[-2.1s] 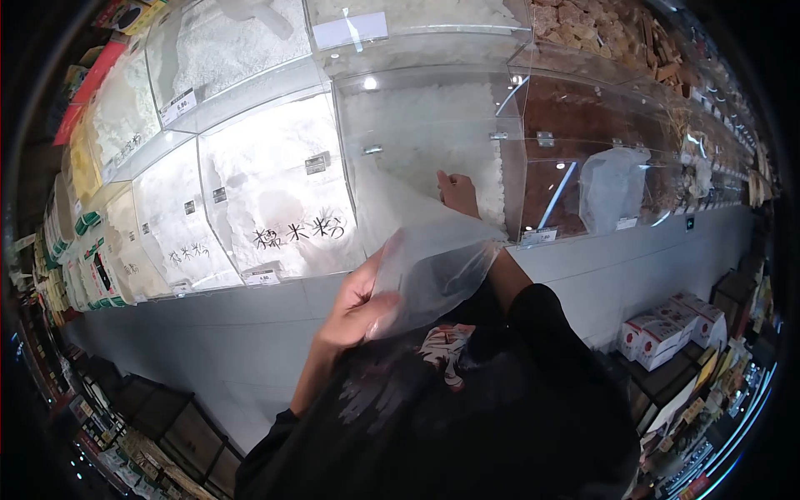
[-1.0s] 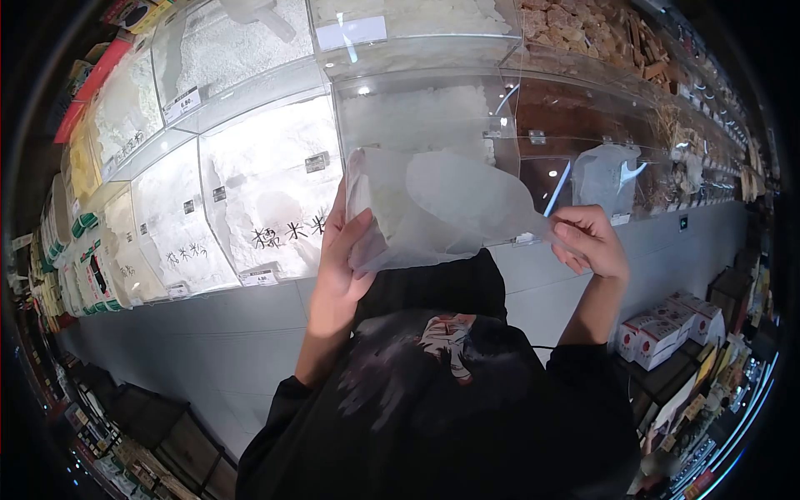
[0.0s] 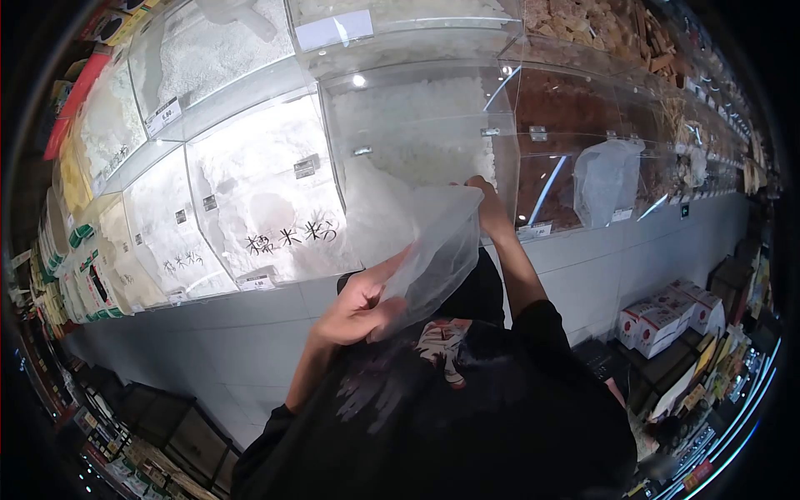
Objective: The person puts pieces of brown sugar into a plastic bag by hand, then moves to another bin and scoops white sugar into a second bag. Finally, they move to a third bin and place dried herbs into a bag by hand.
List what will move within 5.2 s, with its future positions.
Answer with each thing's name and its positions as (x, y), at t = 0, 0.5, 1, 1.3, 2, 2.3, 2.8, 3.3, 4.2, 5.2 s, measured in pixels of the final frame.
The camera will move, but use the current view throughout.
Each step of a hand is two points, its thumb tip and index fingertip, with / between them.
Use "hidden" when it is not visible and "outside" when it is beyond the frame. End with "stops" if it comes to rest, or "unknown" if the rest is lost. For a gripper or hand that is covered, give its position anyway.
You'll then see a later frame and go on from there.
translucent plastic bag of white sugar: (412, 244) (421, 244) (414, 231) (407, 225) (401, 231) (398, 225) (409, 227) (389, 207) (267, 143) (259, 152)
clear plastic scoop: (443, 221) (451, 212) (456, 205) (504, 192) (426, 235) (528, 186) hidden hidden hidden hidden
left hand: (395, 305)/(412, 247) (388, 284)/(382, 220) (366, 267)/(347, 208) (358, 260)/(340, 196) (358, 264)/(351, 200) (358, 274)/(320, 200) (378, 270)/(355, 204) (333, 256)/(335, 221) (227, 179)/(204, 175) (267, 114)/(256, 103)
right hand: (453, 186)/(467, 193) (426, 168)/(430, 181) (497, 214)/(497, 230) (554, 219)/(544, 239) (450, 245)/(476, 248) (592, 230)/(584, 249) (417, 232)/(411, 200) (407, 153)/(401, 154) (251, 103)/(266, 86) (520, 59)/(519, 58)

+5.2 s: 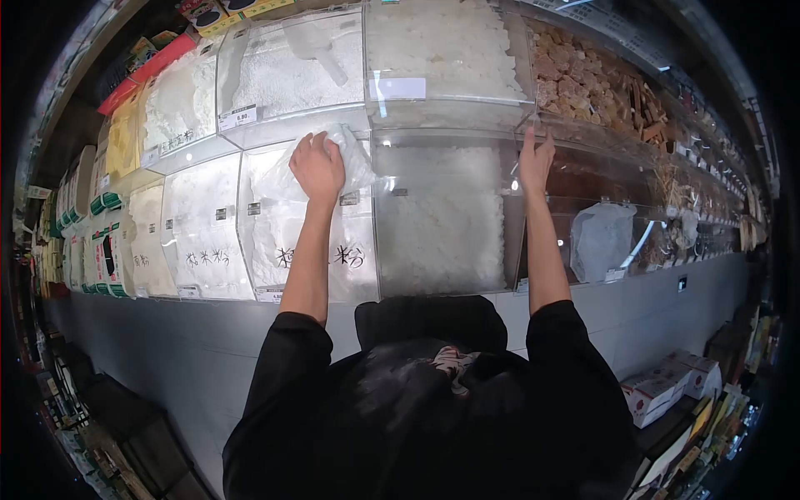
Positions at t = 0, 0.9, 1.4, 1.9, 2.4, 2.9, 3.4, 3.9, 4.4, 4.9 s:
large clear acrylic bin lid: (450, 131) (445, 243) (449, 240) (449, 240) hidden hidden hidden hidden hidden hidden
left hand: (332, 143)/(323, 132) (403, 287)/(378, 266) (556, 320)/(553, 315) (447, 339)/(443, 346) (627, 301)/(620, 299) (646, 293)/(640, 292) (650, 287)/(643, 287) (690, 245)/(683, 229) (685, 241)/(681, 227) (698, 235)/(688, 229)
right hand: (530, 130)/(530, 131) (503, 273)/(517, 253) (551, 343)/(560, 331) (606, 344)/(599, 350) (602, 384)/(596, 390) (629, 365)/(623, 372) (695, 240)/(708, 226) (689, 240)/(692, 226) (701, 212)/(697, 210) (717, 263)/(716, 256)

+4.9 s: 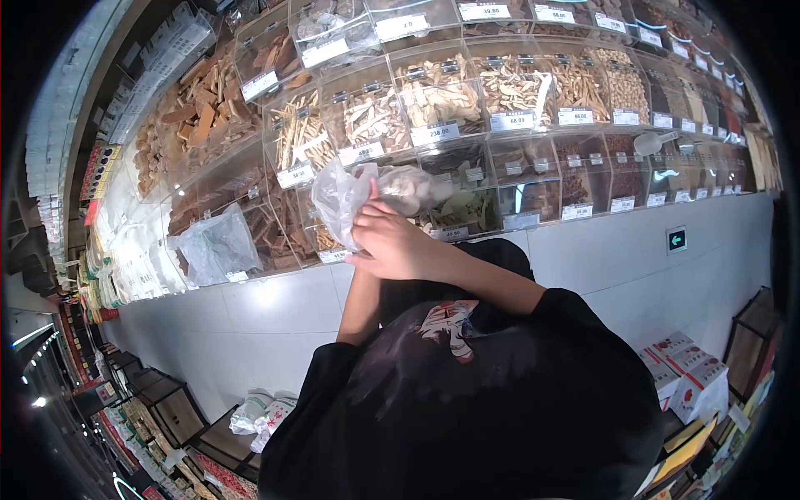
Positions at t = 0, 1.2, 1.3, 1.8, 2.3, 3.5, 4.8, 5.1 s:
clear plastic bag for dried herb slices: (369, 197) (362, 195) (385, 192) (382, 179) (428, 186) (437, 183) (337, 277) (335, 285)
small clear acrylic bin lid: hidden hidden hidden hidden hidden hidden (380, 216) (364, 172)
left hand: (369, 191)/(369, 181) (383, 191)/(374, 173) (400, 193)/(388, 177) (358, 190)/(354, 190) (390, 224)/(388, 236) (459, 212)/(424, 158) (345, 261)/(350, 260) (304, 276)/(310, 275)
right hand: (354, 259)/(360, 240) (418, 206)/(421, 169) (408, 200)/(405, 169) (405, 132)/(401, 127) (461, 188)/(454, 170) (440, 241)/(440, 234) (402, 215)/(415, 197) (356, 207)/(364, 167)

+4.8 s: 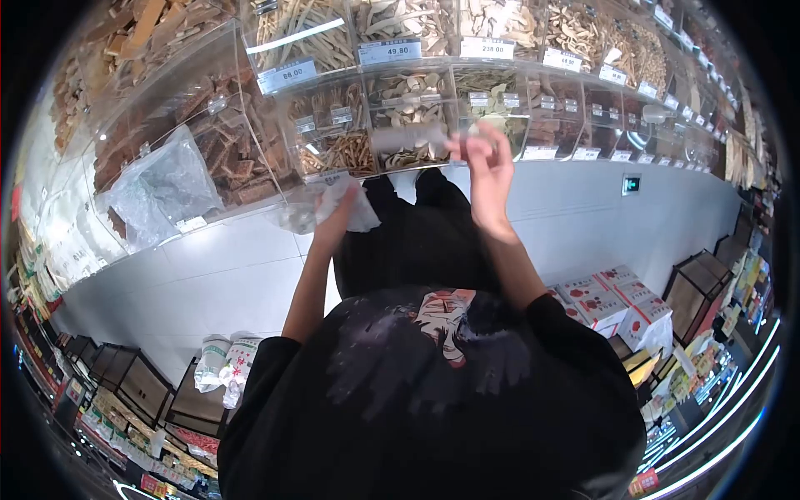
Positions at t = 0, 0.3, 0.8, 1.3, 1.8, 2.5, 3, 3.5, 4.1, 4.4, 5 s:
clear plastic bag for dried herb slices: (328, 206) (331, 220) (411, 193) (407, 149) (403, 165) (409, 127) (413, 120) (416, 123) (411, 128) (418, 119) (435, 100)
small clear acrylic bin lid: (410, 132) (399, 77) (397, 64) stops
left hand: (354, 188)/(354, 186) (299, 214)/(302, 209) (413, 200)/(358, 170) (408, 164)/(395, 154) (388, 177)/(393, 169) (390, 148)/(401, 135) (369, 141)/(362, 126) (341, 138)/(345, 129) (335, 134)/(333, 128) (336, 118)/(332, 112) (370, 59)/(360, 52)
right hand: (474, 140)/(482, 119) (425, 125)/(433, 72) (397, 157)/(387, 172) (395, 123)/(387, 126) (399, 129)/(403, 120) (444, 163)/(444, 147) (466, 142)/(469, 128) (489, 138)/(490, 135) (477, 158)/(484, 163) (506, 112)/(511, 117) (515, 59)/(525, 63)

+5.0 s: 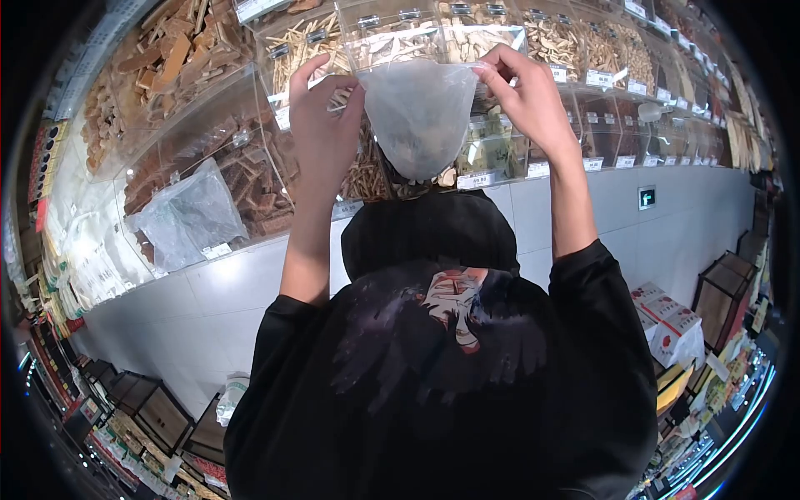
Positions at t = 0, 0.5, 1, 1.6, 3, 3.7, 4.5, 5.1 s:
clear plastic bag for dried herb slices: (419, 115) (410, 94) (372, 37) (410, 77) (415, 110) (412, 110) (257, 246) (402, 272)
left hand: (361, 87)/(354, 81) (279, 65)/(275, 64) (142, 54)/(115, 59) (294, 169)/(288, 166) (292, 149)/(289, 141) (297, 165)/(296, 160) (299, 349)/(299, 333) (445, 286)/(441, 280)
right hand: (481, 68)/(492, 71) (529, 39)/(533, 44) outside (471, 191)/(478, 190) (466, 172)/(462, 161) (461, 225)/(460, 218) (497, 270)/(499, 268) (465, 229)/(466, 224)

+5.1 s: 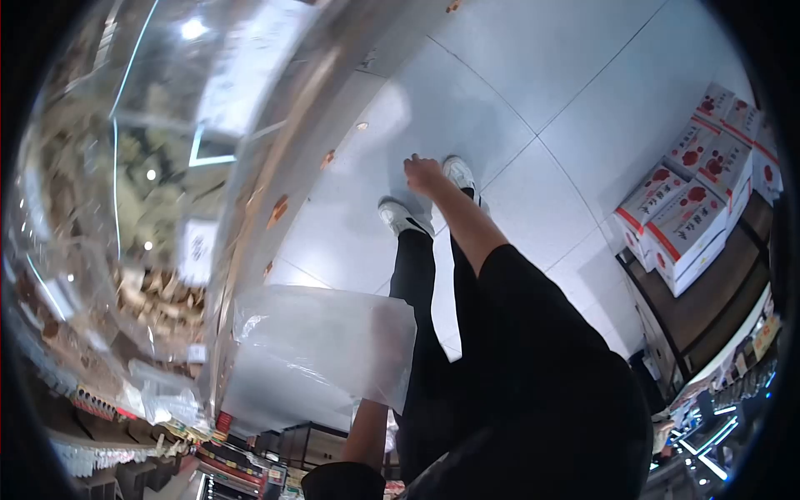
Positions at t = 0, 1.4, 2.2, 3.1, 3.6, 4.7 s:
clear plastic bag for dried herb slices: (322, 344) hidden hidden hidden hidden (157, 409)
dried herb slice: (414, 157) (134, 292) hidden hidden hidden hidden
left hand: (405, 313)/(398, 304) (160, 363)/(159, 361) (148, 341)/(141, 329) (157, 345)/(156, 338) (149, 353)/(133, 335) (150, 413)/(145, 398)
right hand: (412, 180)/(411, 170) (137, 305)/(136, 287) (136, 306)/(119, 293) (163, 318)/(155, 307) (174, 320)/(161, 308) (138, 355)/(149, 348)

